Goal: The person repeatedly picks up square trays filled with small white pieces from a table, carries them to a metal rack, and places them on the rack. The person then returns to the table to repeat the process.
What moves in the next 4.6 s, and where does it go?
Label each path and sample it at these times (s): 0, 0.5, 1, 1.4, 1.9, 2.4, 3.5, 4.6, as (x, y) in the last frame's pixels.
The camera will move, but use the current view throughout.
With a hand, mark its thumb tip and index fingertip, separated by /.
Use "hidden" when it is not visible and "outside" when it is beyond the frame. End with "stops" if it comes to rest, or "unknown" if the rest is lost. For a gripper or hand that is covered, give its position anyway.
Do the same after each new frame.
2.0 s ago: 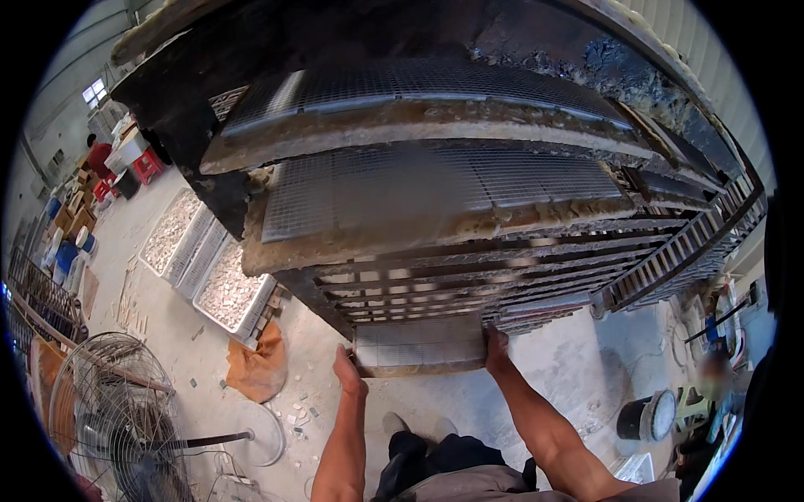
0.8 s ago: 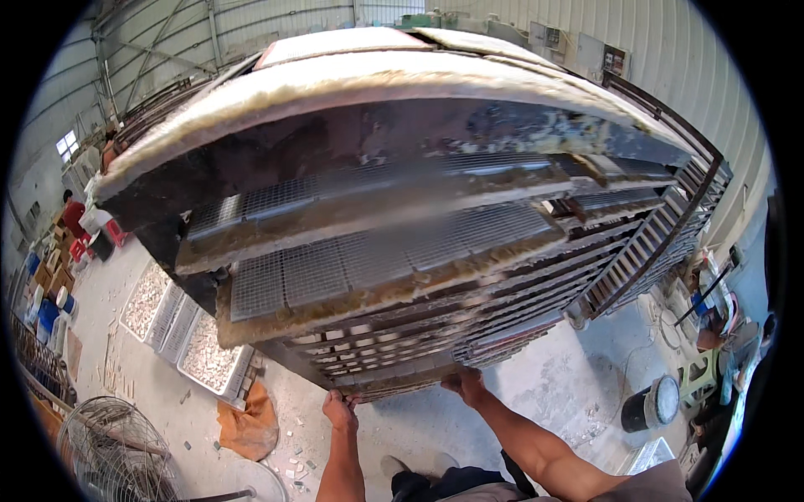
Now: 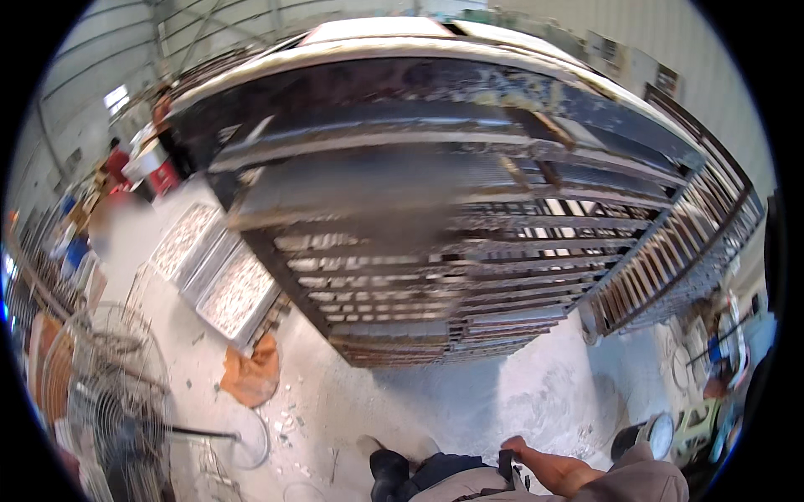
left hand: (311, 456)/(318, 457) outside outside outside outside outside outside outside
right hand: (499, 461)/(506, 454) (451, 406)/(450, 409) (424, 405)/(428, 407) (325, 410)/(332, 411) (263, 467)/(268, 466) outside outside outside

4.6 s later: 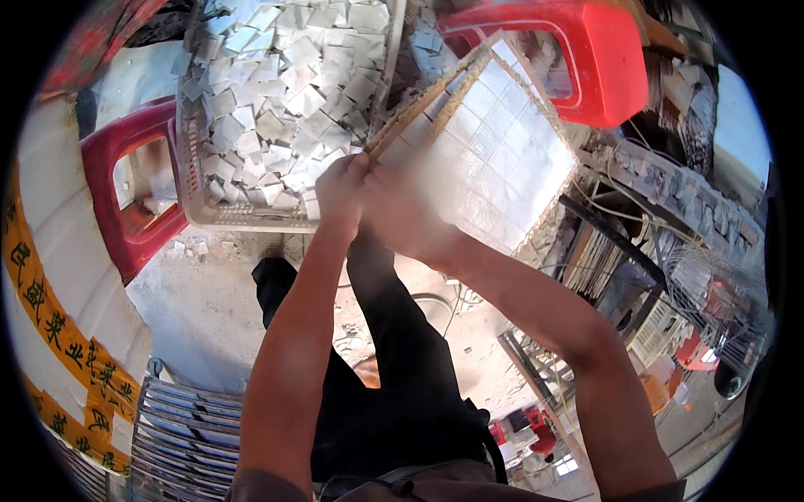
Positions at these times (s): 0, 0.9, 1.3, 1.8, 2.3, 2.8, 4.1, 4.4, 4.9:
square wood-framed tray of white tiles: (485, 161) (477, 181) (461, 180) (474, 185) (421, 321) (346, 391) (233, 448) (192, 447) (159, 438)
left hand: (359, 158)/(366, 161) (358, 188)/(363, 204) (369, 189)/(368, 200) (376, 183)/(370, 186) (283, 334)/(291, 325) (213, 412)/(220, 373) (291, 485)/(277, 465) (239, 492)/(230, 475) (199, 478)/(190, 466)
right hand: (376, 212)/(369, 192) (474, 299)/(471, 296) (522, 254)/(513, 253) (546, 258)/(522, 257) (461, 397)/(434, 398) (372, 449)/(352, 448) (168, 456)/(165, 449) (132, 446)/(129, 437) (108, 439)/(105, 431)

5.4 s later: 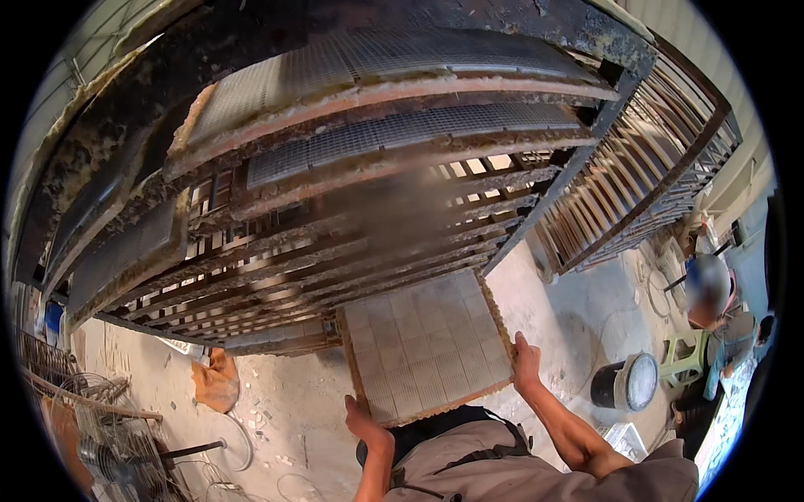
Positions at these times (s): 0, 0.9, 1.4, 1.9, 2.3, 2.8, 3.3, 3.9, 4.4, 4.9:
square wood-framed tray of white tiles: (427, 346) (415, 323) (411, 305) (410, 302) (412, 301) (410, 289) (423, 277) hidden hidden hidden
left hand: (347, 400)/(364, 394) (333, 344)/(342, 339) (324, 326)/(336, 323) (335, 327)/(346, 321) (333, 318)/(344, 313) (334, 310)/(341, 308) (326, 435)/(338, 428) (342, 487)/(345, 481) outside outside
right hand: (518, 335)/(513, 355) (501, 296)/(488, 312) (498, 279)/(483, 288) (489, 289)/(477, 301) (485, 276)/(473, 289) (484, 273)/(473, 285) (509, 356)/(502, 362) (429, 341)/(425, 336) (357, 361)/(361, 361) (262, 399)/(269, 396)

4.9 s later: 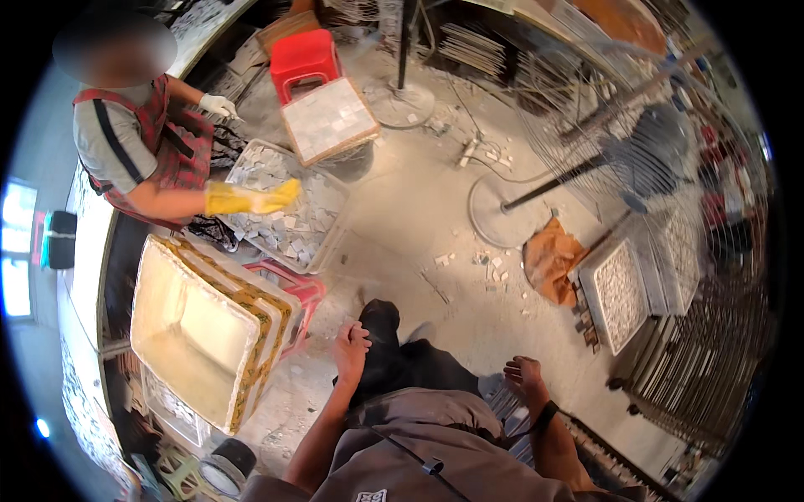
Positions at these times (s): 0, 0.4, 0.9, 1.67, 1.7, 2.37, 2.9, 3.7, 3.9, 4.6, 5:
square wood-framed tray of white tiles: (329, 120) (329, 120) (329, 120) (323, 122) (323, 122) (319, 120) (338, 122) (356, 132) (354, 129) (365, 155) (369, 183)
left hand: (357, 328)/(361, 326) (350, 252)/(355, 251) (310, 221)/(316, 224) (312, 178)/(319, 179) (312, 178)/(319, 179) (309, 175)/(312, 175) (308, 176)/(313, 179) (326, 173)/(338, 181) (319, 162)/(336, 170) (303, 194)/(321, 206) (304, 225)/(320, 241)
right hand: (516, 358)/(512, 359) (464, 251)/(462, 254) (344, 165)/(337, 154) (317, 174)/(314, 172) (317, 175)/(314, 172) (315, 172)/(313, 171) (348, 183)/(347, 183) (414, 101)/(420, 113) (410, 99)/(412, 114) (469, 146)/(457, 164) (485, 195)/(470, 211)

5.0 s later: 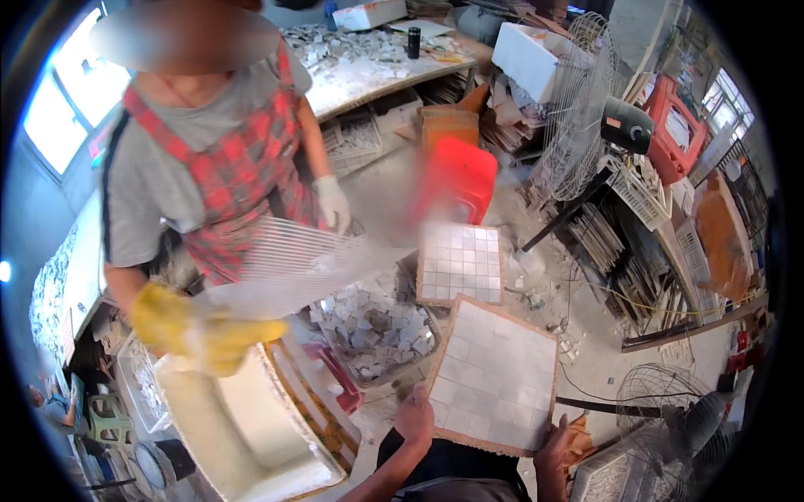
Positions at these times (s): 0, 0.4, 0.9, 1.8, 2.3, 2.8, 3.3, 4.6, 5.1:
square wood-framed tray of white tiles: (491, 375) (490, 412) (444, 463) outside outside outside outside outside outside
left hand: (421, 389)/(421, 401) (415, 440)/(413, 441) (404, 467)/(404, 461) outside outside outside outside outside outside
right hand: (565, 419)/(543, 420) (547, 475)/(534, 469) outside outside outside outside outside outside outside

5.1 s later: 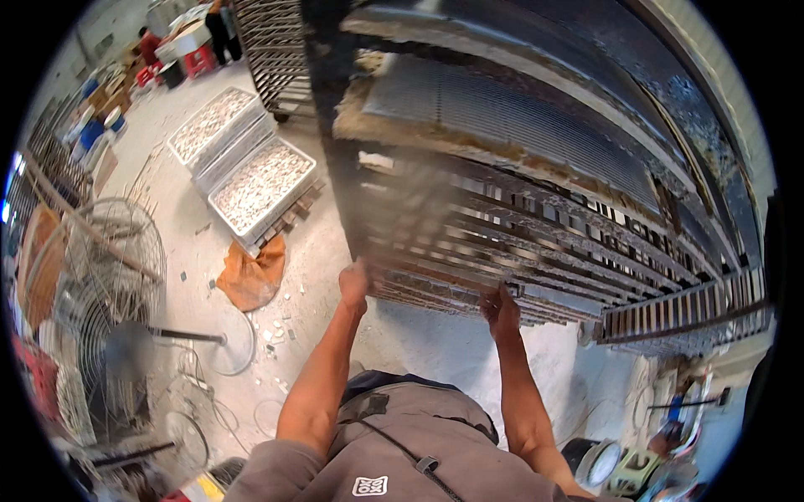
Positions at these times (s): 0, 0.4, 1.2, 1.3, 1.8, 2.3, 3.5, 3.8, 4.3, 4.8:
left hand: (361, 256)/(373, 268) (301, 401)/(312, 404) (317, 461)/(325, 458) (320, 466)/(328, 462) (324, 491)/(330, 488) (328, 488)/(334, 484) outside outside/(304, 499) outside outside/(281, 496)
right hand: (506, 286)/(493, 289) (492, 368)/(484, 372) (472, 338)/(466, 338) (467, 341)/(464, 343) (423, 351)/(426, 348) (348, 347)/(348, 349) (359, 357)/(363, 359) (265, 375)/(270, 373) (219, 468)/(223, 466) outside

